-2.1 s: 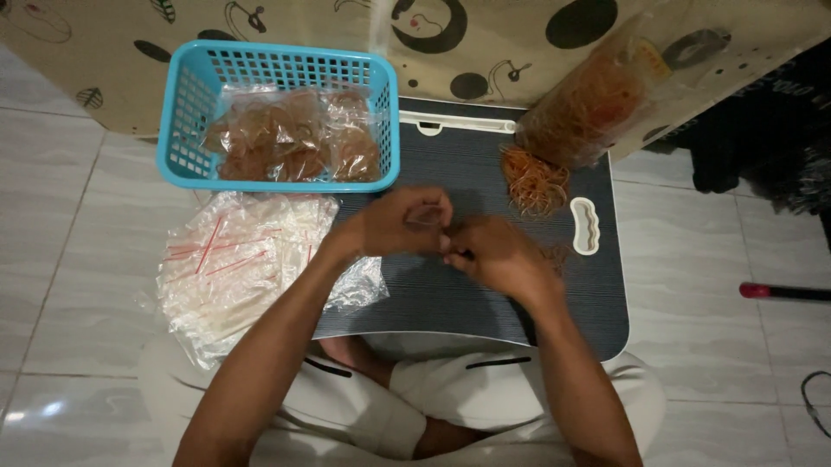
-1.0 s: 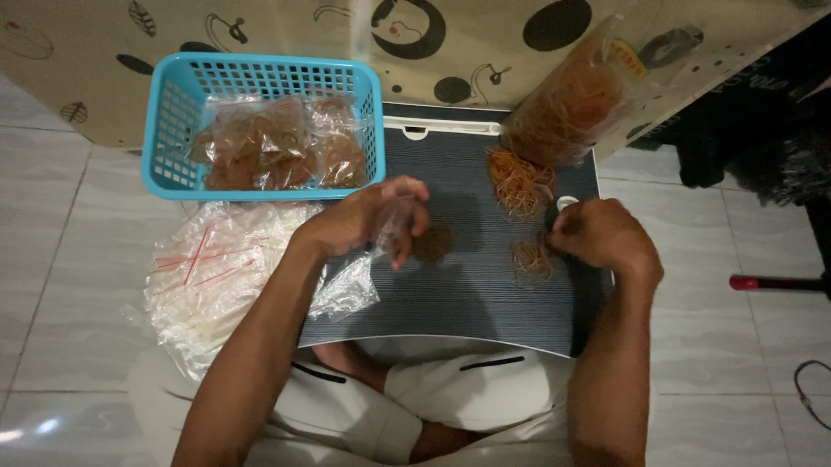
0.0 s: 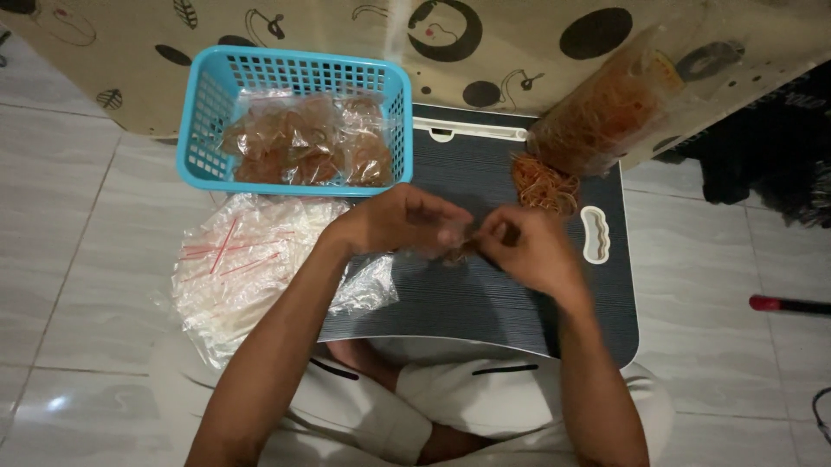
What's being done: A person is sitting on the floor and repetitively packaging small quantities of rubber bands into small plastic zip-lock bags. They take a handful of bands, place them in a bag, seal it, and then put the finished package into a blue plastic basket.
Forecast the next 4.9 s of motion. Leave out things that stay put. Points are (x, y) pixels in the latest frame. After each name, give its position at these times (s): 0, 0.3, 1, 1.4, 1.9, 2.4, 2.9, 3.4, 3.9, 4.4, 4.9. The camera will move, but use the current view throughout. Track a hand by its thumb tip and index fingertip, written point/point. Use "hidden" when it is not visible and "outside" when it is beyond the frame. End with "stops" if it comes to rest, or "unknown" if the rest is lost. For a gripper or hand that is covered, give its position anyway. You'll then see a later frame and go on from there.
thin orange rubber band: hidden hidden hidden hidden hidden hidden (471, 236) (482, 225) (471, 241) (489, 228) (475, 231)
left hand: (454, 239)/(469, 217) (453, 241)/(469, 222) (453, 238)/(470, 229) (457, 248)/(470, 235) (458, 249)/(471, 231) (452, 248)/(468, 238) (445, 238)/(464, 231) (445, 236)/(463, 228) (441, 232)/(460, 224) (445, 240)/(475, 231) (434, 241)/(477, 236)
right hand: (480, 241)/(479, 236) (457, 272)/(453, 247) (447, 272)/(442, 273) (463, 286)/(443, 250) (476, 271)/(455, 231) (466, 248)/(460, 226) (476, 242)/(471, 232) (492, 236)/(488, 222) (479, 247)/(476, 244) (505, 235)/(500, 225) (488, 240)/(484, 235)

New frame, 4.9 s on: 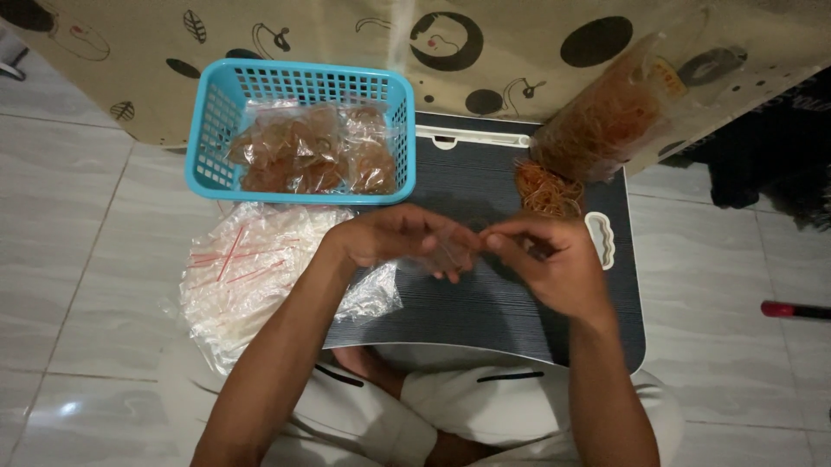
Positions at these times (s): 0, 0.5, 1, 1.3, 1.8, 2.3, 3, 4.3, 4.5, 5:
small clear zip-lock bag: (441, 254) (435, 263) (432, 263) (432, 266) (425, 268) (427, 264) (426, 255) (430, 231) stops
thin orange rubber band: (473, 237) (466, 238) (458, 241) (458, 245) (446, 255) hidden hidden hidden hidden hidden
left hand: (433, 247)/(475, 242) (435, 245)/(474, 257) (432, 245)/(468, 258) (427, 246)/(465, 263) (418, 243)/(460, 263) (426, 247)/(466, 260) (441, 260)/(474, 250) (424, 253)/(457, 220) stops
right hand: (485, 245)/(481, 241) (472, 252)/(466, 244) (472, 254)/(462, 245) (477, 256)/(463, 246) (465, 259)/(451, 252) (477, 271)/(461, 242) (444, 290)/(438, 271) (489, 196)/(487, 193) (485, 222)/(478, 218) (473, 228)/(465, 218)

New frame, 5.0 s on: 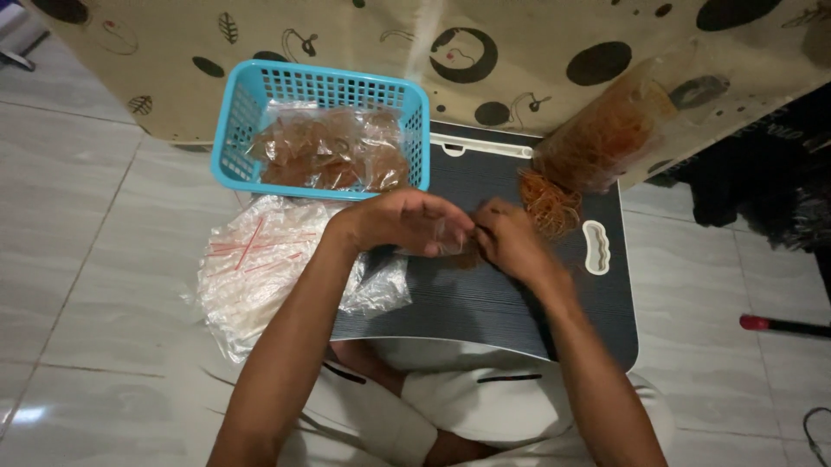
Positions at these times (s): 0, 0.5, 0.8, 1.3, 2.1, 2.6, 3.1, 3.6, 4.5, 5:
thin orange rubber band: hidden (502, 229) (491, 242) (466, 241) hidden hidden hidden hidden hidden hidden
thin orange rubber band: hidden hidden hidden hidden hidden hidden (483, 237) (491, 236) (502, 224) (473, 239)
left hand: (435, 258)/(466, 224) (445, 259)/(476, 233) (447, 259)/(480, 237) (454, 267)/(482, 238) (457, 249)/(478, 224) (444, 244)/(476, 218) (451, 246)/(479, 223) (455, 248)/(480, 220) (458, 252)/(485, 225) (458, 255)/(485, 228)
right hand: (476, 236)/(469, 227) (522, 239)/(509, 229) (508, 249)/(496, 244) (478, 250)/(471, 244) (487, 256)/(459, 223) (473, 256)/(479, 249) (495, 247)/(488, 236) (509, 249)/(503, 238) (518, 231)/(517, 221) (486, 246)/(485, 233)

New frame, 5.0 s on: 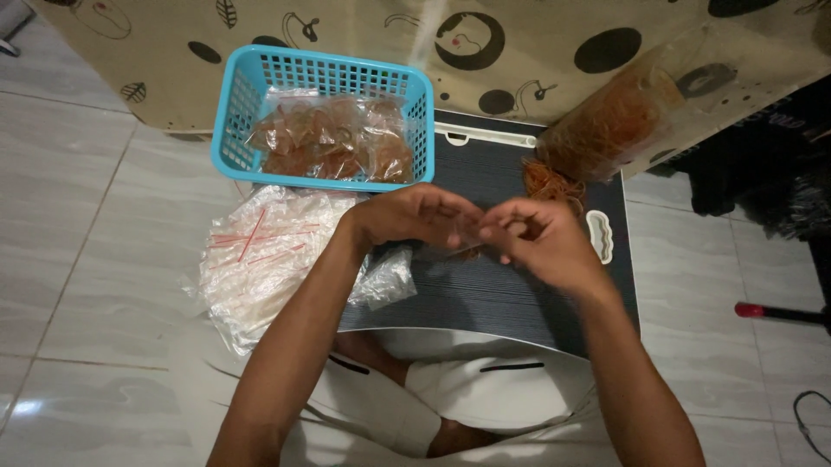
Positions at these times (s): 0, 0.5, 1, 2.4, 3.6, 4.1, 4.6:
left hand: (457, 247)/(485, 218) (458, 247)/(487, 218) (465, 245)/(488, 226) (451, 229)/(484, 211) (462, 237)/(488, 214) (466, 240)/(490, 219) (463, 226)/(488, 207)
right hand: (485, 237)/(485, 223) (501, 234)/(496, 214) (469, 265)/(452, 237) (489, 241)/(483, 234) (466, 225)/(464, 215) (480, 260)/(454, 246) (499, 226)/(487, 212)

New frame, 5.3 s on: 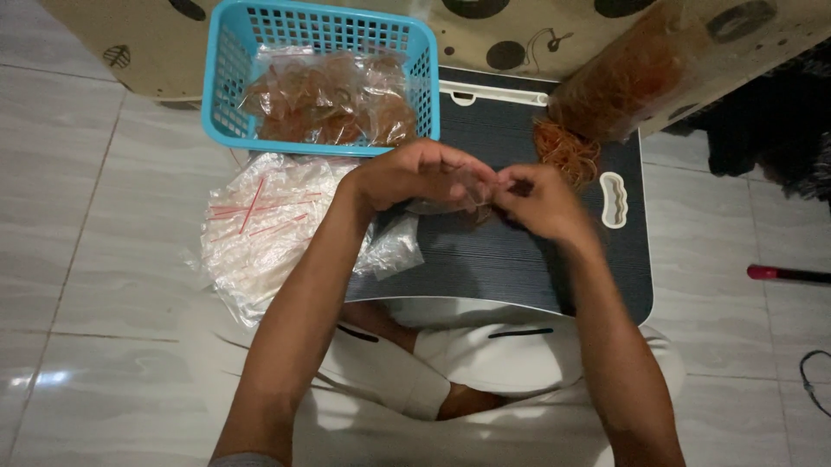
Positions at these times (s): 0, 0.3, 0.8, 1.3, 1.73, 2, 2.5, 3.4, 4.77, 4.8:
thin orange rubber band: (495, 192) (517, 176) (513, 170) (478, 182) hidden hidden hidden hidden hidden hidden
thin orange rubber band: hidden hidden hidden hidden hidden hidden hidden (525, 161) (477, 177) (475, 177)
right hand: (492, 199)/(491, 191) (542, 170)/(540, 165) (536, 168)/(535, 169) (489, 190)/(486, 180) (480, 205)/(461, 197) (511, 173)/(489, 158) (487, 201)/(489, 196) (547, 150)/(545, 148) (485, 183)/(485, 169) (482, 184)/(483, 170)

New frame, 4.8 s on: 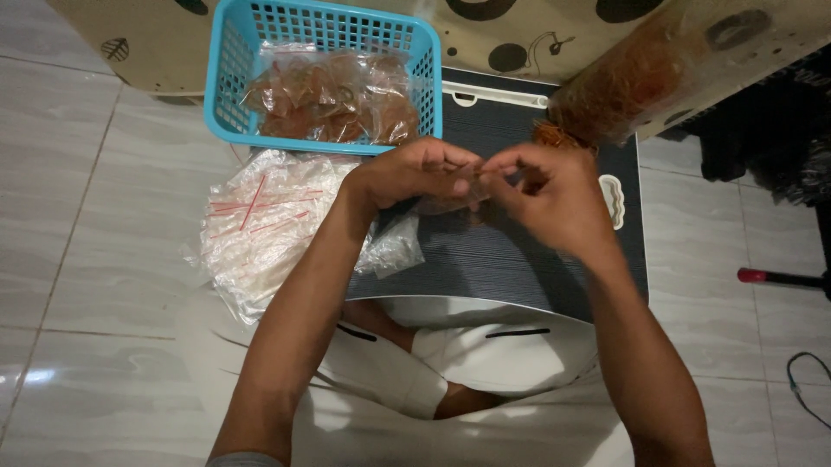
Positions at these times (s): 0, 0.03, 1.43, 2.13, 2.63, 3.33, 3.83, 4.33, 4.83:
thin orange rubber band: hidden hidden hidden hidden (501, 183) (517, 169) (512, 171) (473, 185) hidden
right hand: (484, 183)/(484, 168) (481, 183)/(483, 169) (515, 157)/(505, 146) (490, 202)/(493, 195) (516, 187)/(510, 173) (543, 172)/(538, 161) (527, 165)/(525, 171) (478, 193)/(477, 185) (515, 163)/(505, 151)

